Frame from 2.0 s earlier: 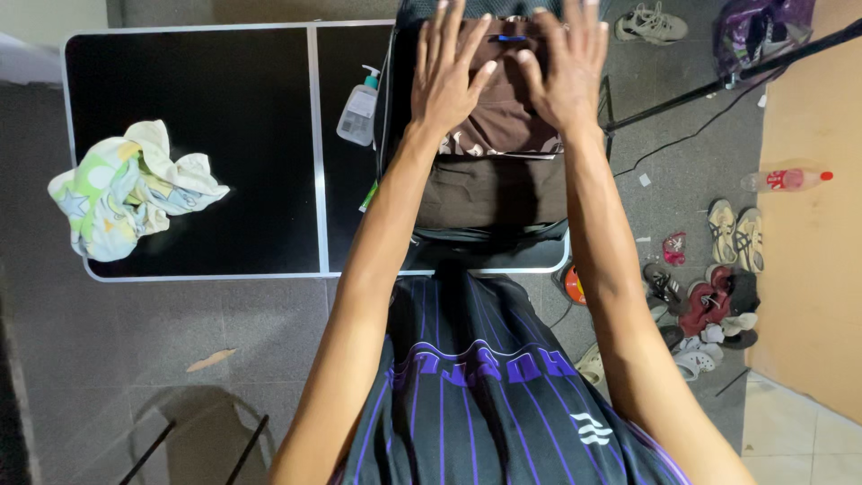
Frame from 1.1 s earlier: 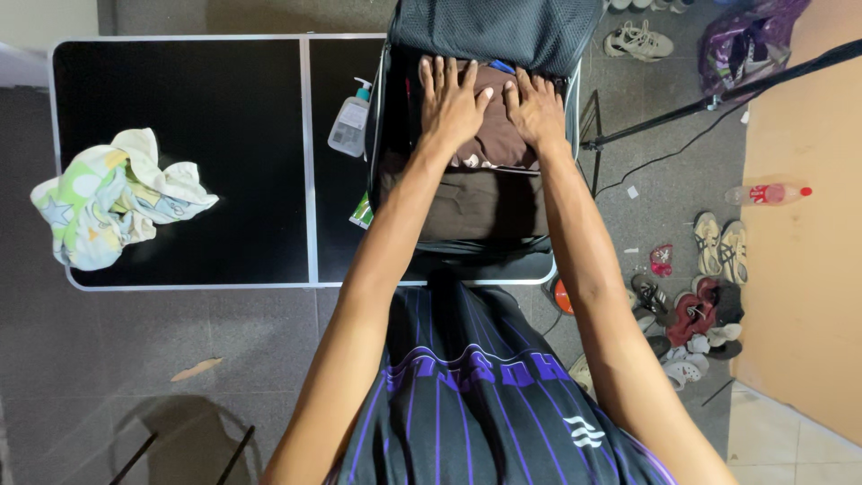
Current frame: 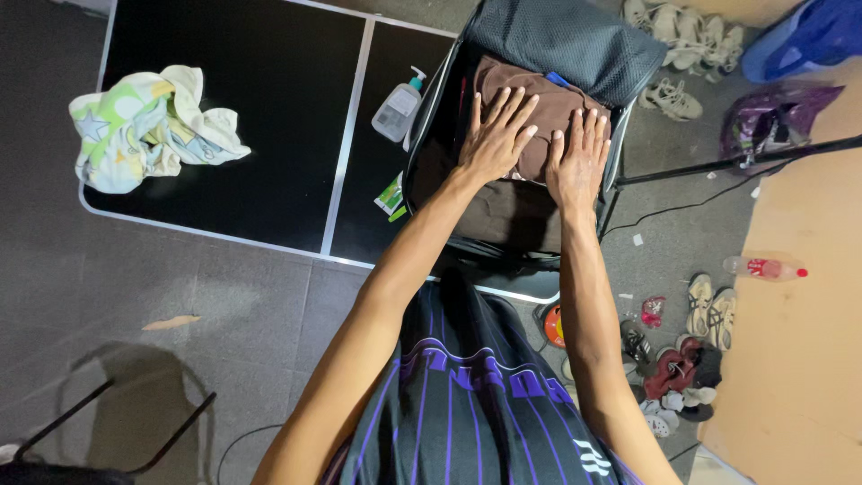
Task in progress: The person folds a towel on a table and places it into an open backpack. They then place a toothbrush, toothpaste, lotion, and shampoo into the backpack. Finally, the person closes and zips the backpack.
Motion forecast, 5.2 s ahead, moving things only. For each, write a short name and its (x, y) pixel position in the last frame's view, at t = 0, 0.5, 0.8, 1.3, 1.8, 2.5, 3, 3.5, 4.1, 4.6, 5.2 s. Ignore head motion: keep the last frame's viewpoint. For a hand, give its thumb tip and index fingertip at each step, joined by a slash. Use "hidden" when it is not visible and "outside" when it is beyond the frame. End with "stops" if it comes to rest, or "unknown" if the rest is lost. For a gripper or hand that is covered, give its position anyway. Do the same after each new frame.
pale cartoon-print towel: (151, 128) (151, 128) (151, 128) (151, 128) (151, 128) (202, 135) (213, 105) (207, 115) (257, 148) (265, 145) (214, 104)
left hand: (533, 131)/(533, 95) (465, 102)/(455, 58) (365, 90)/(345, 46) (203, 72)/(178, 32) (207, 107)/(195, 76) (251, 178)/(230, 135) (196, 69)/(228, 69) (128, 57)/(195, 81) (182, 95)/(239, 96) (204, 92)/(238, 88) (17, 13)/(49, 14)
right hand: (556, 133)/(581, 109) (494, 119)/(524, 82) (392, 109)/(417, 65) (218, 79)/(239, 36) (210, 127)/(223, 91) (249, 152)/(251, 148) (247, 87)/(256, 76) (260, 78)/(264, 67) (293, 126)/(322, 125) (342, 134)/(338, 132) (403, 93)/(398, 87)

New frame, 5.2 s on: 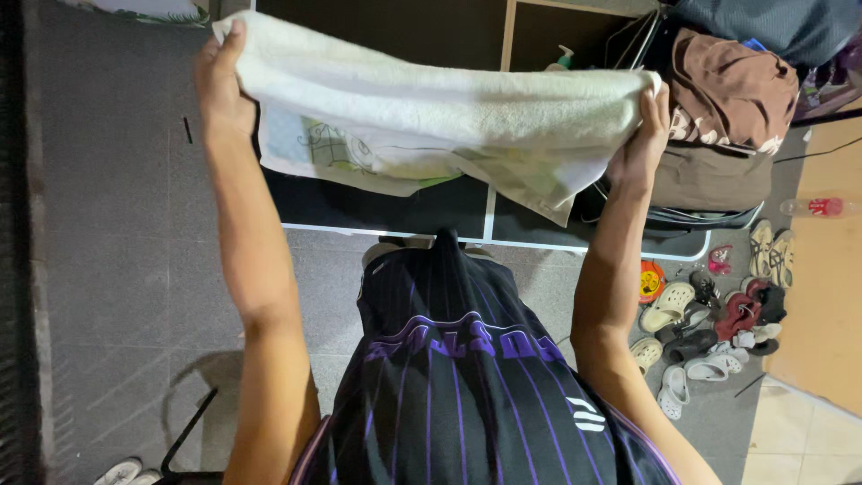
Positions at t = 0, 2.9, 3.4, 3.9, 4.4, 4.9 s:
pale cartoon-print towel: (438, 115) (445, 13) (408, 97) (397, 116) (417, 131) (411, 144)
right hand: (649, 93)/(642, 88) (717, 5)/outside (666, 28)/(659, 26) outside (495, 168)/(511, 133) (432, 236)/(428, 230)

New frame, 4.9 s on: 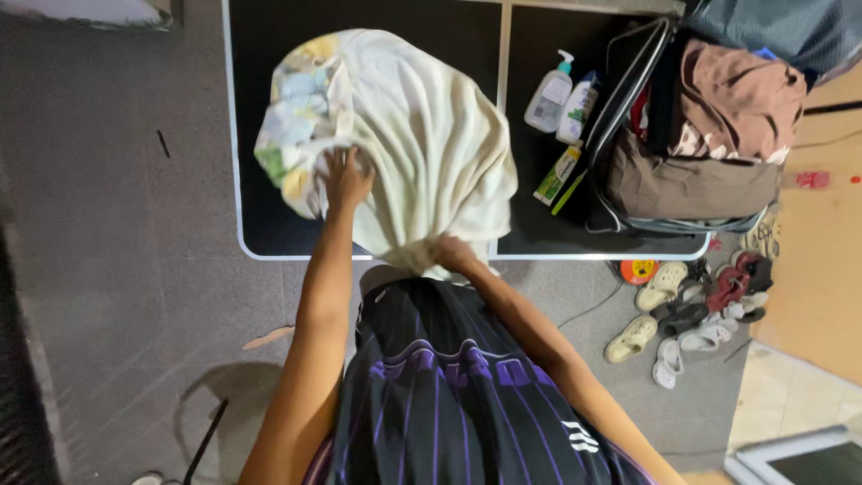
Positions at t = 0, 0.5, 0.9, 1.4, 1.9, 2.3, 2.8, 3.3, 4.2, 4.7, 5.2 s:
pale cartoon-print towel: (397, 148) (424, 155) (418, 158) (402, 160) (404, 145) (410, 143) (410, 148) (406, 156) (389, 161) (380, 160) (390, 143)
left hand: (376, 167)/(357, 142) (406, 211)/(386, 183) (344, 169)/(329, 158) (298, 96)/(289, 109) (253, 35)/(267, 55) (286, 73)/(291, 81) (325, 134)/(295, 106) (313, 128)/(285, 93) (265, 108)/(238, 80) (243, 73)/(237, 58) (223, 20)/(213, 6)
right hand: (426, 244)/(422, 236) (486, 193)/(490, 178) (509, 222)/(520, 218) (463, 96)/(461, 104) (535, 57)/(529, 62) (522, 66)/(524, 63) (499, 120)/(516, 100) (507, 159)/(519, 144) (487, 115)/(489, 91) (502, 63)/(501, 55) unknown

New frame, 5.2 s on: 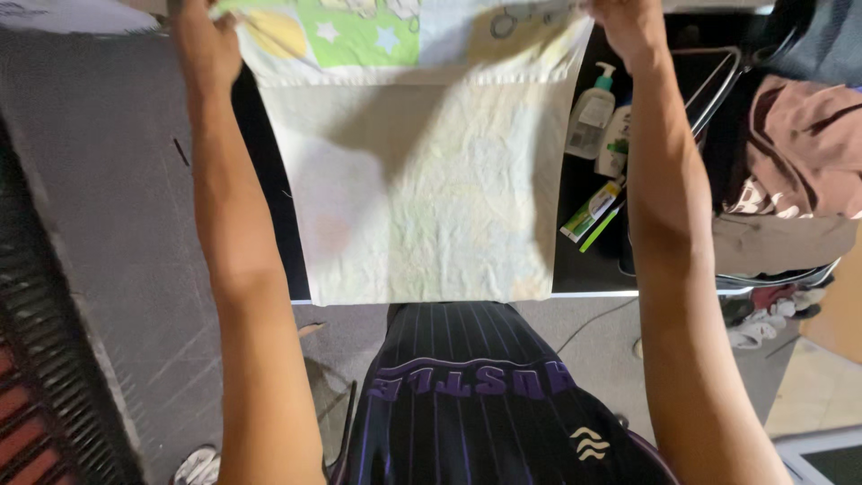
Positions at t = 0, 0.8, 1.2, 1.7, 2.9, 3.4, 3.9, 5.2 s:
pale cartoon-print towel: (420, 145) (438, 186) (434, 176) (426, 166) (430, 185) (432, 210) (436, 205) (432, 171)
left hand: (228, 19)/(217, 2) (304, 114)/(286, 80) (306, 89)/(301, 74) (274, 58)/(271, 41) (297, 78)/(294, 66) (320, 191)/(305, 175) (322, 138)/(320, 123) (314, 130)/(313, 112)

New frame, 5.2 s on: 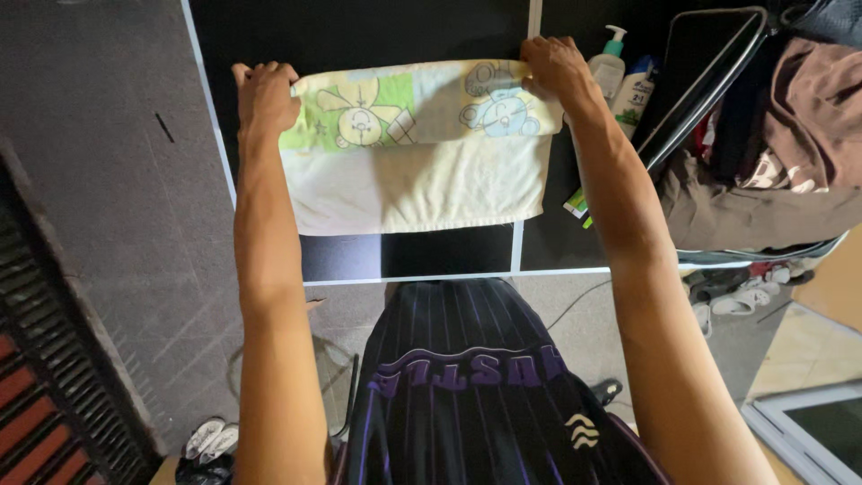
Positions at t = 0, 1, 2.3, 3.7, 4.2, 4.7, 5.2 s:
pale cartoon-print towel: (420, 145) (431, 192) (434, 184) (366, 183) (372, 191) (372, 196) (349, 198)
left hand: (297, 102)/(295, 83) (400, 203)/(380, 172) (450, 172)/(439, 141) (333, 191)/(300, 178) (351, 204)/(327, 180) (340, 189)/(335, 183) (290, 204)/(277, 183)
right hand: (523, 87)/(526, 60) (488, 203)/(508, 170) (553, 184)/(549, 176) (385, 208)/(389, 169) (400, 200)/(411, 166) (414, 186)/(440, 165) (418, 187)/(438, 159)

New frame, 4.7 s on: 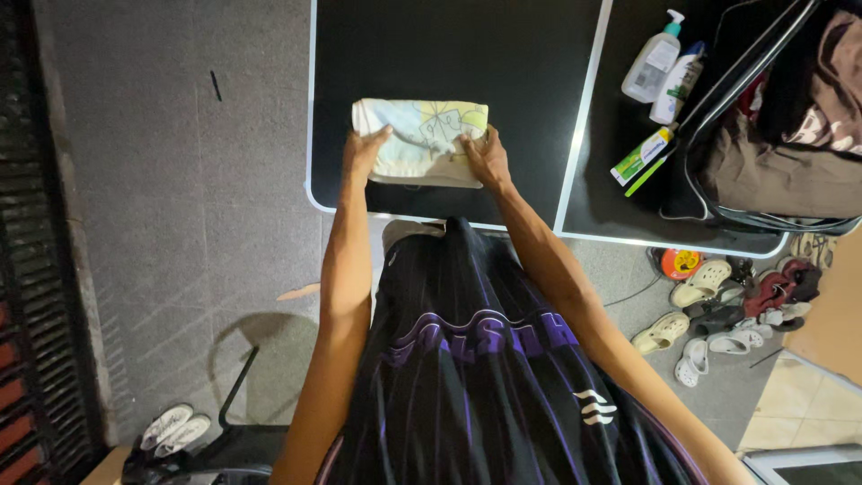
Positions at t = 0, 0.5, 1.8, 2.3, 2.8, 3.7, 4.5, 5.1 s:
pale cartoon-print towel: (420, 140) (425, 103) (749, 118) (828, 99) outside (860, 12) (794, 3) (711, 18)
left hand: (394, 126)/(386, 125) (373, 95)/(358, 83) (707, 94)/(667, 77) (807, 121)/(773, 87) (852, 64)/(818, 20) (745, 26)/outside (687, 32)/(686, 13) (688, 45)/(690, 24)
right hand: (463, 134)/(486, 121) (492, 97)/(510, 79) (829, 118)/(845, 97) (832, 129)/outside outside (810, 53)/outside (743, 39)/outside (670, 45)/outside

